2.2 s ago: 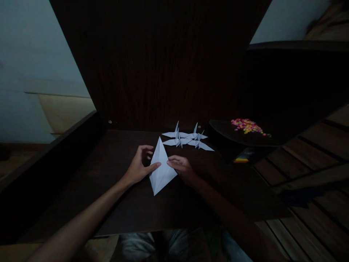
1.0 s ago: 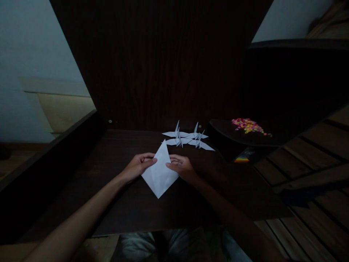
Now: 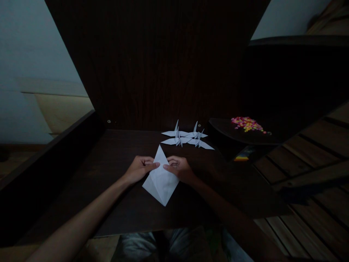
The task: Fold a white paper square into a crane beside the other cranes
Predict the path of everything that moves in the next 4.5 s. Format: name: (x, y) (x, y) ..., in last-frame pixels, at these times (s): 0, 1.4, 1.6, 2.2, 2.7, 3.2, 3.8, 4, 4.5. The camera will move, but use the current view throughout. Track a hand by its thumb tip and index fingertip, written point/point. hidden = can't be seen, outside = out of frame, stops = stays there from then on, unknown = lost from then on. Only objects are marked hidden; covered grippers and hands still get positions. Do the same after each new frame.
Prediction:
partly folded white origami paper: (161, 178) (161, 170) (162, 170) (161, 171) (160, 171) (163, 168) (162, 168) (161, 169) (160, 172)
left hand: (161, 164)/(160, 167) (159, 163)/(154, 159) (160, 164)/(154, 154) (161, 163)/(159, 161) stops
right hand: (163, 168)/(163, 163) (165, 163)/(169, 158) (166, 163)/(170, 158) (166, 164)/(169, 159) (164, 163)/(168, 167) (167, 161)/(169, 164) (166, 161)/(168, 163) (166, 162)/(168, 164) (164, 164)/(166, 167)

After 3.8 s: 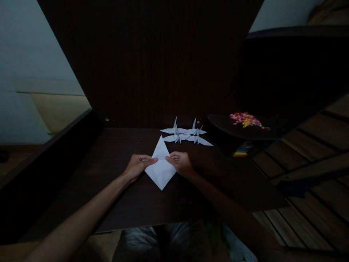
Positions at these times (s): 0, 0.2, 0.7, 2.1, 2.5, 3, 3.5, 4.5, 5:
partly folded white origami paper: (161, 165) (161, 165) (159, 168) (156, 172) (152, 163) (152, 160) (153, 154) (159, 164) (159, 172)
left hand: (159, 159)/(157, 161) (159, 159)/(158, 159) (158, 158)/(158, 160) (158, 158)/(157, 159) (151, 149)/(149, 152) (149, 151)/(147, 142) (152, 162)/(155, 147) (157, 158)/(158, 151) (160, 164)/(163, 160)
right hand: (165, 158)/(167, 160) (165, 158)/(167, 161) (163, 161)/(166, 163) (160, 165)/(163, 167) (165, 175)/(159, 163) (166, 163)/(162, 158) (168, 155)/(164, 153) (164, 163)/(165, 156) (165, 158)/(165, 158)

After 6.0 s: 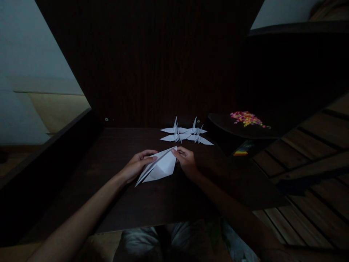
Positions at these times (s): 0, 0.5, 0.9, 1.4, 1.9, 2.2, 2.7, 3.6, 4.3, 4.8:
partly folded white origami paper: (159, 166) (159, 167) (160, 171) (159, 180) (164, 173) (165, 169) (158, 159) (163, 165) (160, 158) (157, 152)
left hand: (158, 158)/(158, 153) (160, 163)/(159, 158) (161, 166)/(162, 160) (163, 169)/(162, 167) (163, 170)/(164, 166) (162, 164)/(162, 167) (154, 153)/(153, 152) (166, 175)/(167, 165) (164, 173)/(163, 154) (163, 167)/(158, 148)
right hand: (172, 150)/(172, 154) (174, 148)/(173, 156) (172, 150)/(171, 154) (167, 156)/(166, 157) (174, 150)/(172, 153) (176, 147)/(175, 150) (170, 153)/(167, 151) (167, 154)/(172, 160) (167, 153)/(170, 162) (162, 160)/(167, 161)

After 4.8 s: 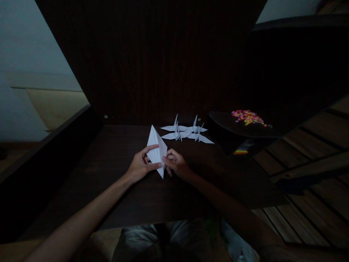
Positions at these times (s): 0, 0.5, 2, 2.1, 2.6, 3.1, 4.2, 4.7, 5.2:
partly folded white origami paper: (157, 151) (154, 148) (157, 154) (160, 159) (161, 172) (158, 181) (156, 177) stops
left hand: (163, 165)/(159, 147) (159, 158)/(153, 143) (163, 162)/(149, 139) (164, 167)/(157, 142) (166, 170)/(167, 163) (167, 170)/(163, 173) (165, 167)/(160, 171) (164, 163)/(163, 166) (165, 163)/(162, 169)
right hand: (162, 158)/(167, 159) (160, 167)/(163, 154) (166, 152)/(168, 161) (166, 153)/(169, 161) (167, 154)/(170, 163) (165, 158)/(168, 165) (165, 156)/(169, 160) (165, 157)/(168, 161) (169, 152)/(172, 160)

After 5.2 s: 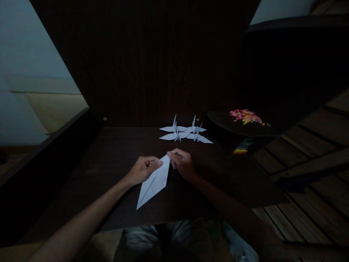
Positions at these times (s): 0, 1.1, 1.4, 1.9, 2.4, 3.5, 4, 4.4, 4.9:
partly folded white origami paper: (155, 180) (161, 160) stops
left hand: (164, 164)/(161, 170) (161, 159)/(160, 157) (161, 162)/(160, 156) (161, 162)/(159, 154) (160, 159)/(160, 155) (160, 159)/(159, 156) (160, 159)/(161, 154) (160, 159)/(161, 154) (161, 160)/(160, 157)
right hand: (168, 153)/(171, 161) (164, 159)/(168, 157) (164, 160)/(167, 157) (163, 160)/(166, 157) (164, 159)/(167, 155) (163, 159)/(165, 156) (162, 159)/(166, 163) stops

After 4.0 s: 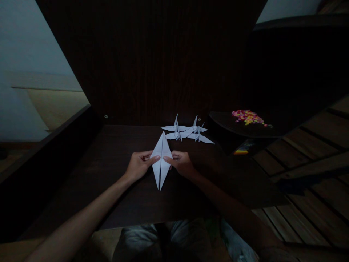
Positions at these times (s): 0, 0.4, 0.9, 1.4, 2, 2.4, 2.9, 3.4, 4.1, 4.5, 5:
partly folded white origami paper: (161, 160) (161, 160) (162, 160) (161, 162) (161, 162) (163, 160) (162, 161) (162, 162) (159, 169) (158, 174) (160, 170)
left hand: (161, 158)/(162, 153) (161, 158)/(162, 153) (162, 159)/(161, 156) (163, 160)/(161, 157) (162, 158)/(160, 160) (161, 156)/(162, 157) (159, 155)/(161, 156) (159, 156)/(159, 155) (157, 154)/(156, 154) (155, 153)/(153, 151) (151, 148)/(152, 149)
right hand: (163, 158)/(167, 162) (163, 158)/(167, 162) (163, 159)/(167, 162) (165, 156)/(168, 163) (164, 158)/(168, 165) (166, 156)/(169, 163) (165, 156)/(168, 163) (165, 156)/(168, 164) (163, 163)/(168, 170) (162, 168)/(168, 174) (162, 163)/(164, 166)

